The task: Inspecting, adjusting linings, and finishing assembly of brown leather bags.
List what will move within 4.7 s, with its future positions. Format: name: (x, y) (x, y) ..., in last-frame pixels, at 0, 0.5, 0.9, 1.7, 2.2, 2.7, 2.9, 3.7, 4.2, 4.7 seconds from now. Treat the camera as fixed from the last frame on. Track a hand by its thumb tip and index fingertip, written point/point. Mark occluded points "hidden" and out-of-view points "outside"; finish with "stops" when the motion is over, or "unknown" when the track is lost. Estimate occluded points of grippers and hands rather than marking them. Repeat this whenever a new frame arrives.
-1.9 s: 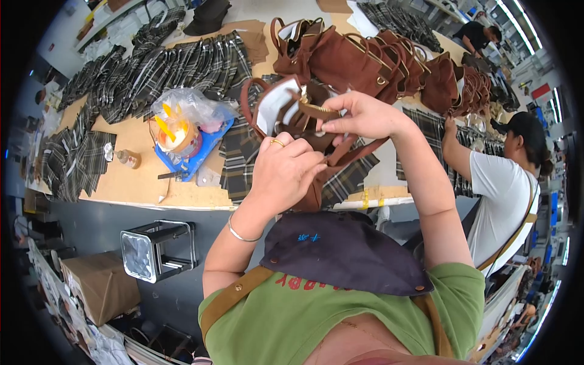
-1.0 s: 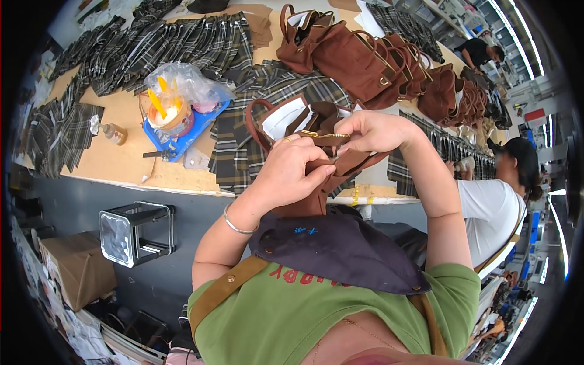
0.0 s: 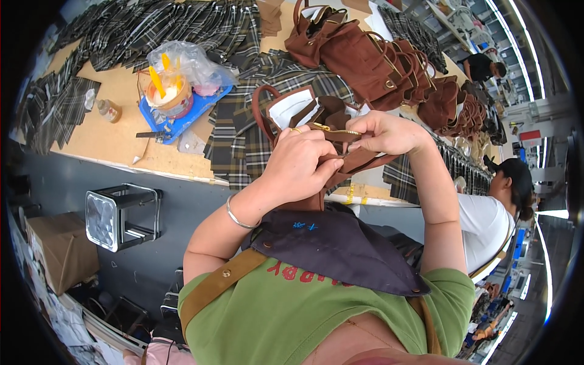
left hand: (337, 165)/(328, 162) (336, 165)/(326, 165) (335, 166)/(327, 165) (336, 172)/(328, 169) (330, 171)/(329, 156) (331, 173)/(329, 161) (336, 158)/(333, 148) (326, 158)/(326, 149) (337, 134)/(333, 133) (335, 137)/(338, 134)
right hand: (352, 150)/(348, 150) (350, 152)/(359, 153) (353, 154)/(352, 156) (351, 170)/(340, 161) (345, 171)/(341, 166) (345, 168)/(342, 160) (350, 157)/(349, 147) (352, 155)/(364, 135) (358, 145)/(364, 141) (354, 146)/(359, 141)

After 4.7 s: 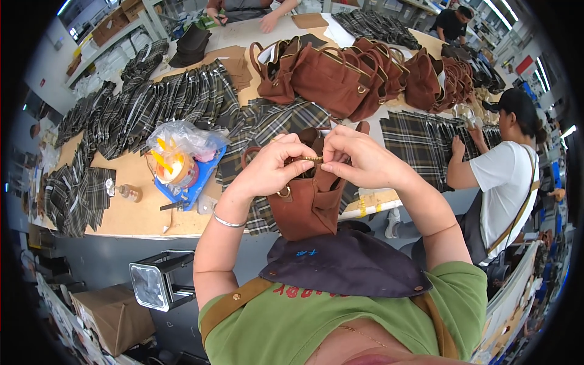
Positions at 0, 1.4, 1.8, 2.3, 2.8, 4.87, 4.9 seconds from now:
brown leather handbag with white lining and gold zipper: (308, 181) (303, 178) (306, 179) (294, 165) (286, 171) (305, 174) (305, 175)
left hand: (310, 166)/(312, 162) (327, 176)/(320, 175) (305, 184)/(309, 175) (266, 213)/(276, 204) (288, 183)/(298, 171) (292, 196)/(286, 185) (290, 196)/(285, 185)
right hand: (327, 168)/(331, 162) (330, 167)/(332, 147) (333, 177)/(327, 154) (350, 206)/(342, 189) (335, 176)/(325, 170) (314, 185)/(309, 184) (314, 187)/(308, 184)

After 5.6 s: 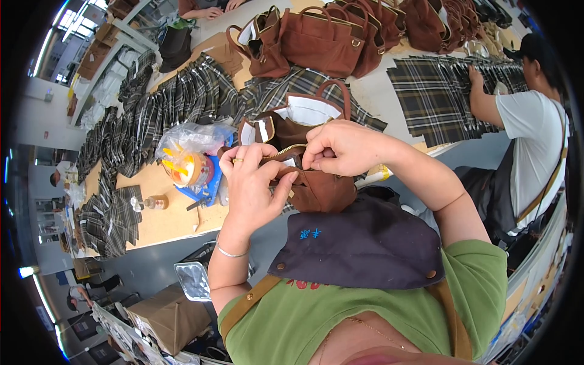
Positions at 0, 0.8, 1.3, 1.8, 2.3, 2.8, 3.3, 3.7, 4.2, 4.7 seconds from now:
left hand: (292, 177)/(284, 172) (293, 180)/(286, 175) (286, 184)/(282, 176) (283, 163)/(277, 159) (288, 159)/(279, 157) (289, 159)/(278, 160) (293, 156)/(284, 157) (285, 165)/(282, 162) (294, 169)/(287, 162) (270, 179)/(267, 165)
right hand: (317, 167)/(311, 168) (312, 180)/(314, 176) (307, 160)/(310, 157) (300, 150)/(299, 151) (301, 150)/(298, 151) (302, 153)/(299, 153) (305, 156)/(302, 157) (302, 177)/(305, 152) (305, 177)/(313, 169) (322, 185)/(330, 157)

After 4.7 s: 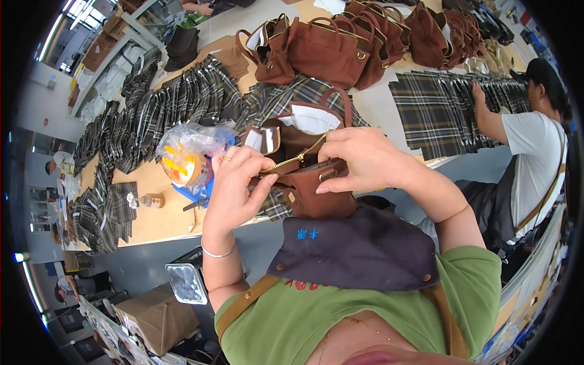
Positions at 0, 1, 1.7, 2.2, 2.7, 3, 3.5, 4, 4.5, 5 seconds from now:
brown leather handbag with white lining and gold zipper: (306, 162) (298, 163) (297, 165) (296, 167) (293, 168) (293, 174) (288, 176) (292, 176) (294, 178) (289, 177)
left hand: (274, 182)/(272, 167) (296, 182)/(292, 174) (298, 184)/(295, 179) (293, 185)/(291, 182) (287, 184)/(283, 183) (274, 177)/(268, 173) (296, 189)/(289, 178) (300, 193)/(295, 181) stops
right hand: (324, 190)/(332, 163) (327, 166)/(324, 164) (325, 174)/(321, 169) (336, 173)/(324, 167) (327, 177)/(314, 169) (313, 175)/(301, 163) (306, 164)/(292, 156) (309, 166)/(294, 154) (316, 162)/(308, 165) (316, 181)/(310, 174)

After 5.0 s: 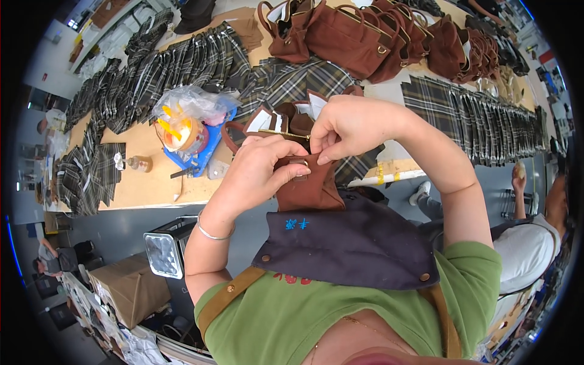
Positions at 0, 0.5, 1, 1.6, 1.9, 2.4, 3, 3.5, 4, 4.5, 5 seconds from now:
brown leather handbag with white lining and gold zipper: (297, 153) (302, 154) (317, 152) (320, 149) (322, 147) (298, 132) (325, 118) (321, 122) (325, 124) (325, 121) (323, 134)
left hand: (306, 174)/(302, 157) (300, 171)/(298, 156) (299, 148)/(294, 140) (303, 149)/(298, 145) (290, 141)/(297, 114) (265, 237)/(270, 169) (301, 164)/(304, 151) (303, 171)/(307, 153) (324, 170)/(328, 159) (333, 147)/(326, 139) (330, 157)/(326, 151)
right hand: (326, 162)/(320, 154) (326, 150)/(327, 149) (334, 140)/(331, 140) (353, 141)/(338, 128) (351, 144)/(333, 124) (382, 100)/(375, 92) (364, 70)/(357, 64) (329, 154)/(326, 147) (331, 118)/(331, 111) (337, 118)/(333, 112) (339, 132)/(335, 131)

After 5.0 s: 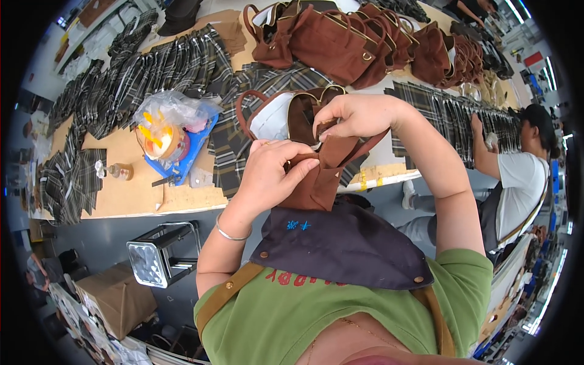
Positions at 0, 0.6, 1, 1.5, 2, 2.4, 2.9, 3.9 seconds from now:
left hand: (315, 168)/(311, 161) (316, 165)/(305, 153) (317, 165)/(306, 160) (319, 165)/(308, 160) (321, 165)/(310, 161) (322, 164)/(311, 160) (318, 162)/(306, 148) (309, 163)/(304, 154)
right hand: (324, 142)/(320, 141) (328, 145)/(318, 146) (332, 147)/(321, 150) (332, 149)/(324, 151) (334, 151)/(327, 154) (327, 146)/(333, 155) (330, 161)/(330, 158) (318, 135)/(318, 137)

